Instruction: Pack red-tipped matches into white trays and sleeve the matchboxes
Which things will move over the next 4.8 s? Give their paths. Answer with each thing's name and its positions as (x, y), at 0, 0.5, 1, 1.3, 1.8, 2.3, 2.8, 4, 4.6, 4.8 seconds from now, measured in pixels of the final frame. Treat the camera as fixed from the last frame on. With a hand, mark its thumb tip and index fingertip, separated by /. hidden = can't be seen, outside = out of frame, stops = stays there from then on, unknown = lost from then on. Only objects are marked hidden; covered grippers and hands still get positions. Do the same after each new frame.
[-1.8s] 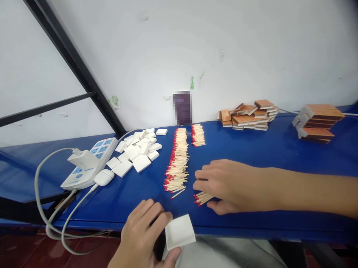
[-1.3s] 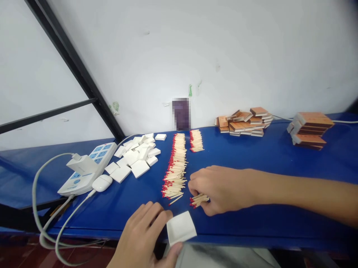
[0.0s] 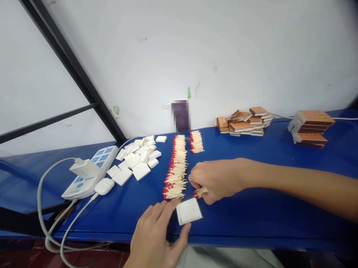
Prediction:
white matchbox tray: (189, 211) (189, 212) (188, 215) (188, 215) (188, 218) (188, 217) (189, 218) (189, 220) (186, 220) (185, 221)
small bunch of red-tipped matches: (200, 192) (201, 192) (198, 195) (198, 194) (195, 205) (187, 220) (189, 222) (189, 224) (187, 225) (186, 226)
left hand: (187, 222)/(182, 202) (186, 221)/(182, 202) (185, 225)/(180, 205) (184, 224)/(181, 205) (185, 225)/(182, 211) stops
right hand: (208, 200)/(206, 193) (209, 197)/(205, 192) (207, 199)/(207, 197) (207, 199)/(206, 197) (205, 212)/(204, 209) (192, 217)/(206, 218) (201, 216)/(214, 222) (202, 216)/(212, 223) (199, 221)/(203, 228) (191, 221)/(201, 228)

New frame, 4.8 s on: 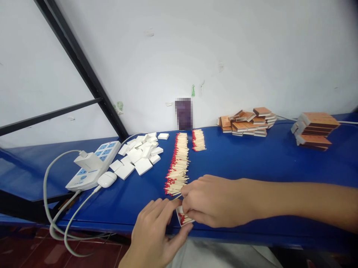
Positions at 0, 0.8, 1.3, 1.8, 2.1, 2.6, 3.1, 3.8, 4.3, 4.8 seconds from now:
white matchbox tray: (186, 214) (187, 215) (185, 216) (185, 216) (188, 217) (179, 220) (182, 210) (184, 213) stops
small bunch of red-tipped matches: (187, 219) (188, 220) (187, 221) (186, 222) (188, 221) (180, 224) (182, 213) (184, 216) stops
left hand: (189, 218)/(185, 206) (190, 222)/(184, 211) (190, 223)/(183, 210) (191, 222)/(185, 208) (184, 225)/(185, 207) (180, 225)/(175, 214) (176, 220)/(175, 201) (179, 220)/(176, 205) (183, 222)/(173, 197) (182, 220)/(173, 194)
right hand: (192, 215)/(201, 221) (194, 219)/(195, 229) (192, 219)/(195, 228) (190, 218)/(201, 220) (194, 200)/(202, 207) (183, 218)/(182, 215) (187, 217)/(184, 220) (187, 202)/(186, 204) (192, 196)/(186, 200) (191, 196)/(184, 198)

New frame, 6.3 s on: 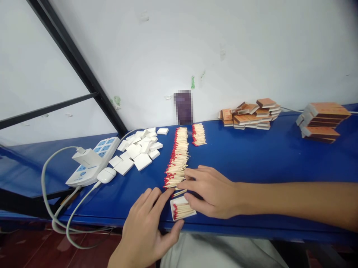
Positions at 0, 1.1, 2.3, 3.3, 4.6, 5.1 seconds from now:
left hand: (178, 217)/(172, 191) (176, 215)/(176, 196) (166, 211)/(170, 202) (169, 210)/(172, 193) (173, 210)/(173, 192) (173, 209)/(173, 192)
right hand: (185, 195)/(179, 193) (187, 199)/(187, 200) (188, 197)/(184, 196) (186, 197)/(181, 194) (186, 197)/(184, 197) (187, 206)/(185, 205)

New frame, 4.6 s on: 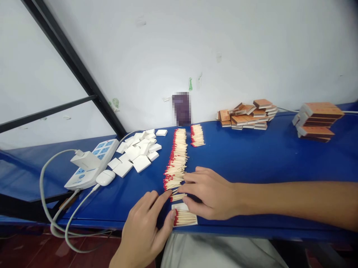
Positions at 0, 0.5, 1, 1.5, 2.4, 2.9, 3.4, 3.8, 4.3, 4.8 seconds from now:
left hand: (172, 211)/(172, 193) (171, 210)/(172, 193) (172, 210)/(173, 194) (170, 212)/(171, 193) (164, 204)/(168, 190) stops
right hand: (184, 198)/(183, 198) (185, 207)/(184, 206) (184, 209)/(180, 204) (183, 207)/(178, 202) (184, 204)/(180, 199) (184, 202)/(178, 197) (184, 201)/(177, 193) (184, 200)/(177, 193) (184, 200)/(179, 194) (184, 200)/(184, 198)

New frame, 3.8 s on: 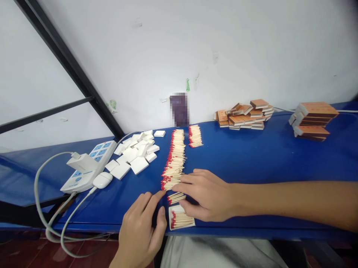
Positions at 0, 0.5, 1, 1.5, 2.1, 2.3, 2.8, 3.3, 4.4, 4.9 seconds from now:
white matchbox tray: (182, 217) (182, 217) (182, 217) (182, 217) (182, 217) (182, 217) (182, 217) (182, 217) (181, 224) (181, 223)
small bunch of red-tipped matches: (182, 220) (182, 220) (182, 220) (182, 220) (182, 220) (182, 220) (182, 220) (182, 220) (181, 227) (182, 226)
small bunch of red-tipped matches: (177, 198) (177, 198) (177, 198) (177, 198) (177, 198) (177, 198) (176, 198) (173, 197) (173, 200) (187, 198)
left hand: (160, 207)/(166, 193) (161, 208)/(167, 194) (162, 208)/(167, 194) (162, 207)/(167, 192) (163, 207)/(168, 190) (163, 207)/(168, 190) (163, 209)/(169, 195) (176, 232)/(172, 202) (170, 231)/(172, 215) (172, 231)/(172, 213)
right hand: (181, 202)/(175, 195) (181, 202)/(176, 196) (181, 202)/(182, 200) (181, 201)/(182, 198) (181, 201)/(182, 198) (181, 201)/(180, 197) (181, 202)/(180, 199) (181, 198)/(180, 203) (181, 198)/(181, 202) (197, 198)/(199, 197)

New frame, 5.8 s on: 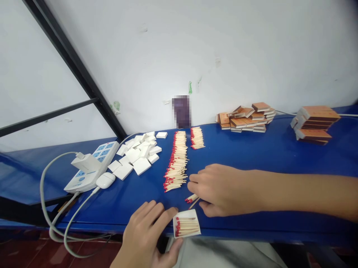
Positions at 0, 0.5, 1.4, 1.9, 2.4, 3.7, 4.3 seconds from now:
right hand: (200, 204)/(202, 196) (194, 203)/(194, 195) (200, 200)/(200, 195) (197, 198)/(198, 194) (197, 195)/(199, 193) (189, 197)/(188, 195) (190, 196)/(196, 197)

